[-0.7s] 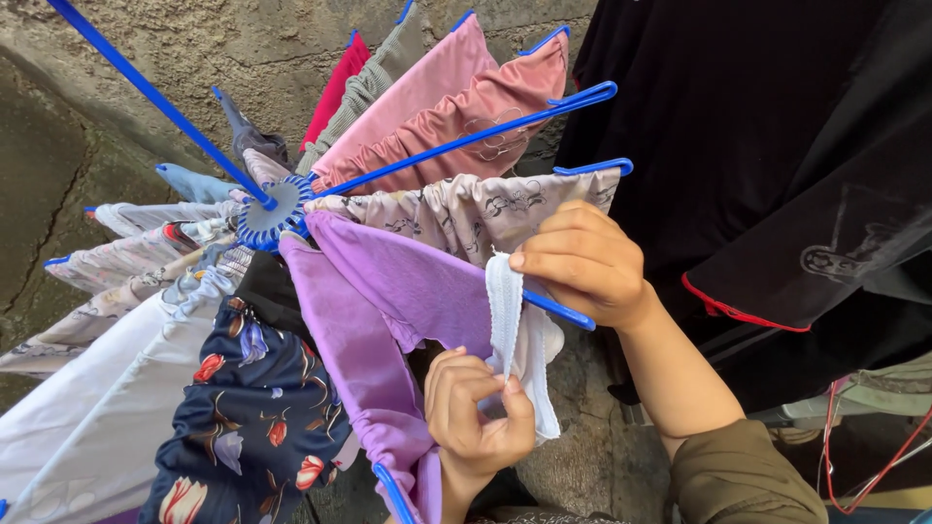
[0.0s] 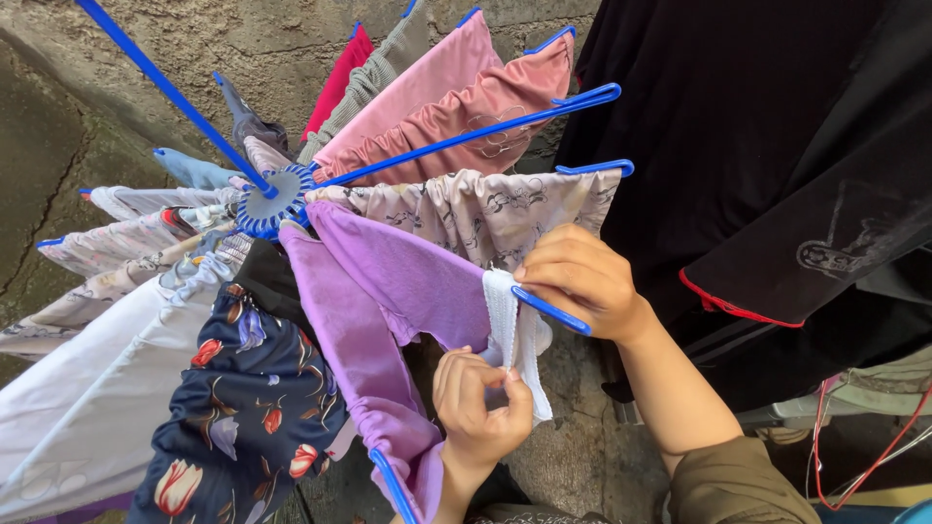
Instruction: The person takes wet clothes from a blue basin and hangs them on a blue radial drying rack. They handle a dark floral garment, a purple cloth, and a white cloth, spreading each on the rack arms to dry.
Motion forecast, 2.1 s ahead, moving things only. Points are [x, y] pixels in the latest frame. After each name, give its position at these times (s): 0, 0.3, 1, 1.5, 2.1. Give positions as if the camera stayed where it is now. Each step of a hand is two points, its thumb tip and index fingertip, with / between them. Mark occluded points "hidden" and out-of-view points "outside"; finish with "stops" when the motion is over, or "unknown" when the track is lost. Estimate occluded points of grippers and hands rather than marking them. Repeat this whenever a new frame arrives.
small white cloth: [517, 342] [525, 351] [534, 357] [525, 350] [525, 350]
left hand: [504, 370]/[499, 387] [523, 389]/[513, 407] [536, 410]/[527, 421] [558, 414]/[553, 409] [565, 456]/[565, 447]
right hand: [523, 287]/[518, 278] [542, 298]/[535, 291] [561, 300]/[555, 295] [579, 336]/[577, 330] [614, 419]/[611, 411]

